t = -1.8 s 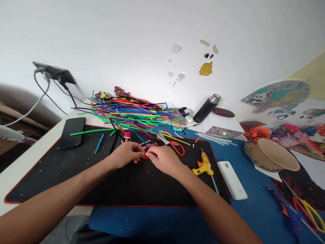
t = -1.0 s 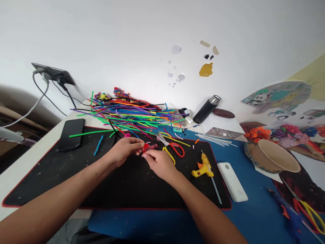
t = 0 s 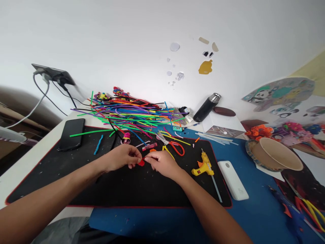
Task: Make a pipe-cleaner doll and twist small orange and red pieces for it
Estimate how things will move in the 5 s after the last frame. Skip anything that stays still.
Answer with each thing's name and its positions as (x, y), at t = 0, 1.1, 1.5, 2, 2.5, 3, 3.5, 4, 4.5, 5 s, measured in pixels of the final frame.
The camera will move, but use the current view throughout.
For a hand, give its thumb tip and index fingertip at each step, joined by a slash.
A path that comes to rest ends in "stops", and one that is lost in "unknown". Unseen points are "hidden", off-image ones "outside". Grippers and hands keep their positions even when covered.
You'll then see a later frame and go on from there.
small red and orange pipe-cleaner piece: (142, 163) (148, 158) (146, 159) (144, 158) (143, 157) (142, 163) (144, 170) (142, 160) stops
left hand: (143, 163)/(142, 164) (149, 162)/(146, 164) (151, 161)/(147, 164) (146, 160)/(144, 158) (143, 157)/(141, 157) (140, 166)/(141, 166) (144, 173)/(142, 173) (144, 162)/(140, 162) (141, 161)/(139, 161) (144, 162)/(142, 160)
right hand: (145, 159)/(144, 163) (150, 154)/(151, 159) (149, 158)/(148, 162) (148, 161)/(146, 162) (145, 164)/(143, 164) (144, 164)/(144, 167) (144, 163)/(145, 167) (144, 161)/(145, 169) stops

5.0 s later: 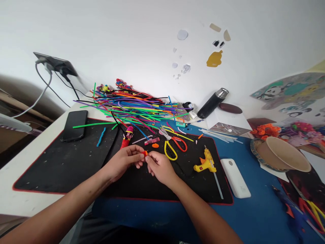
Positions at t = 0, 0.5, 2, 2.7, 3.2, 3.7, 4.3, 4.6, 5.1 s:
small red and orange pipe-cleaner piece: (145, 154) (144, 154) (142, 161) (144, 160) (144, 158) (144, 156) (153, 142) (157, 135) (157, 138)
left hand: (146, 156)/(144, 154) (146, 155)/(146, 154) (142, 162)/(145, 163) (141, 163)/(145, 162) (137, 163)/(144, 163) (139, 163)/(148, 161) (147, 144)/(154, 145) (158, 140)/(158, 133) (159, 141)/(156, 138)
right hand: (145, 157)/(144, 164) (145, 158)/(144, 164) (142, 160)/(145, 164) (144, 159)/(146, 164) (144, 158)/(145, 162) (145, 155)/(147, 160) (153, 138)/(155, 144) (160, 133)/(160, 140) (161, 137)/(159, 142)

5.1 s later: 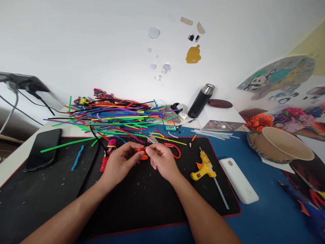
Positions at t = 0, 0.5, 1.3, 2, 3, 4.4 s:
right hand: (146, 148)/(146, 153) (145, 150)/(146, 156) (145, 151)/(145, 149) (145, 151)/(144, 151) (144, 151)/(144, 153) (143, 156)/(143, 159)

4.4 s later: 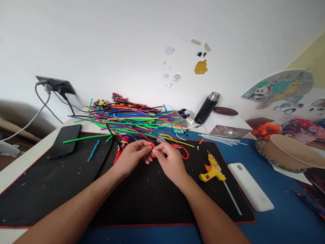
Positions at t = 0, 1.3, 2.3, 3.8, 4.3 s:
small red and orange pipe-cleaner piece: (152, 147) (155, 153) (155, 149) (156, 153) (156, 154)
left hand: (156, 147)/(155, 149) (159, 154)/(156, 155) (157, 150)/(156, 150) (158, 156)/(160, 154) (158, 156)/(159, 154)
right hand: (154, 150)/(155, 153) (157, 146)/(158, 150) (159, 144)/(160, 151) (158, 146)/(159, 150) (158, 147)/(159, 150)

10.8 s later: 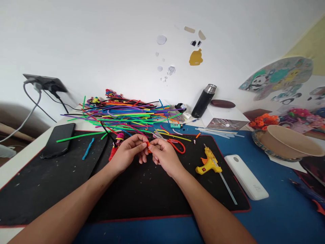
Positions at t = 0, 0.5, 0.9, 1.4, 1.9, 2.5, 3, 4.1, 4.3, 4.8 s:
right hand: (148, 145)/(150, 147) (148, 146)/(149, 148) (146, 147)/(150, 149) (147, 146)/(149, 150) (149, 144)/(152, 150) (153, 139)/(156, 145) (150, 141)/(152, 146) (150, 141)/(155, 148) stops

